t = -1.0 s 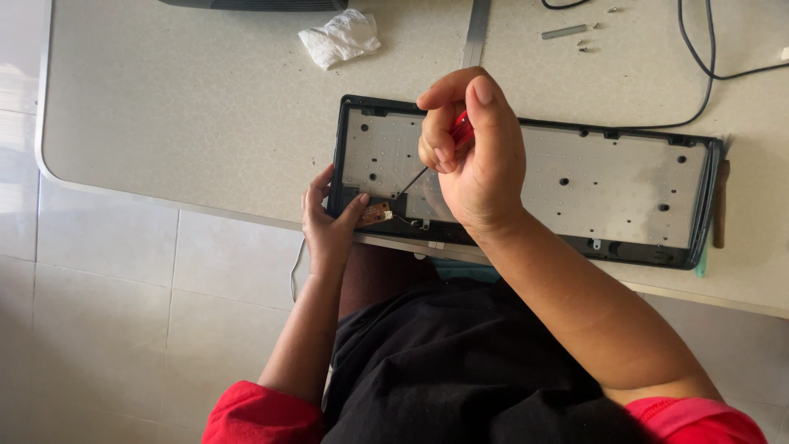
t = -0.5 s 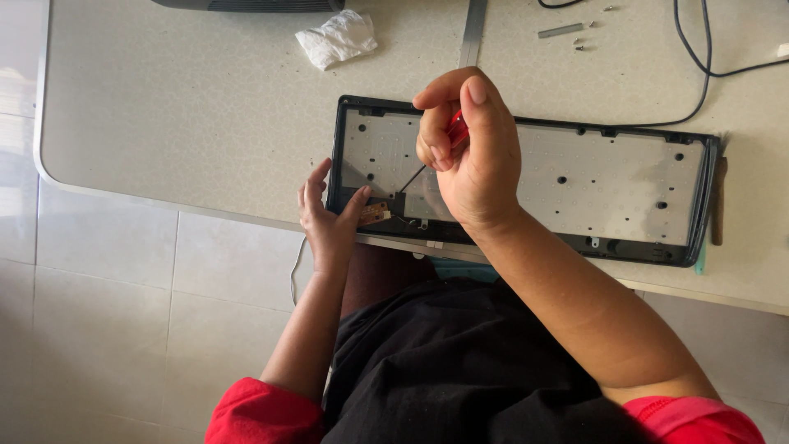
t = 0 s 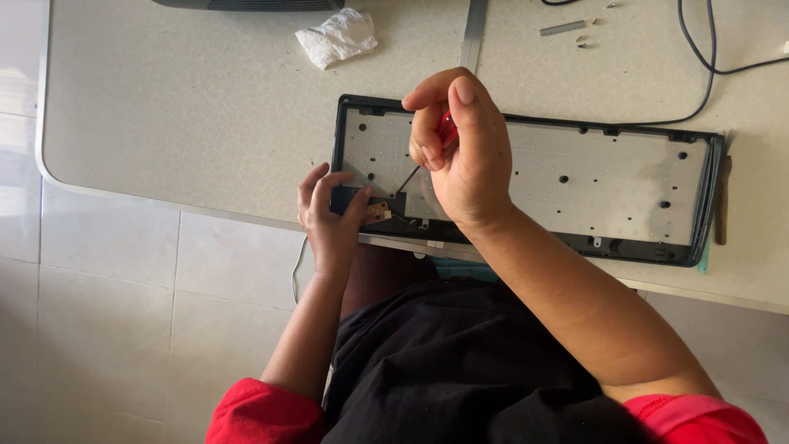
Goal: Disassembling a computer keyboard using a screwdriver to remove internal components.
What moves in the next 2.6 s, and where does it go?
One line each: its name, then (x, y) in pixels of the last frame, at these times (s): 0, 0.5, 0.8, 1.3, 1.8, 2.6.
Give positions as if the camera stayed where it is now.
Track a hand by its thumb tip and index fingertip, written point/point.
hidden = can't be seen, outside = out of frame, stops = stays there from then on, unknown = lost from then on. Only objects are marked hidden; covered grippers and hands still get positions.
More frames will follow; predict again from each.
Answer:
red-handled screwdriver: (433, 149) (434, 148) (435, 148) (457, 143) (746, 229) (710, 248)
transparent keyboard membrane sheet: (525, 176) (527, 176) (529, 174) (548, 176) (533, 181) (582, 91)
left hand: (368, 191)/(351, 181) (370, 188)/(363, 190) (359, 183)/(360, 188) (365, 185)/(362, 188) (376, 145)/(377, 160) (477, 100)/(470, 83)
right hand: (457, 87)/(409, 110) (456, 84)/(407, 108) (460, 85)/(412, 109) (507, 71)/(449, 93) (746, 235)/(765, 178) (649, 202)/(644, 201)

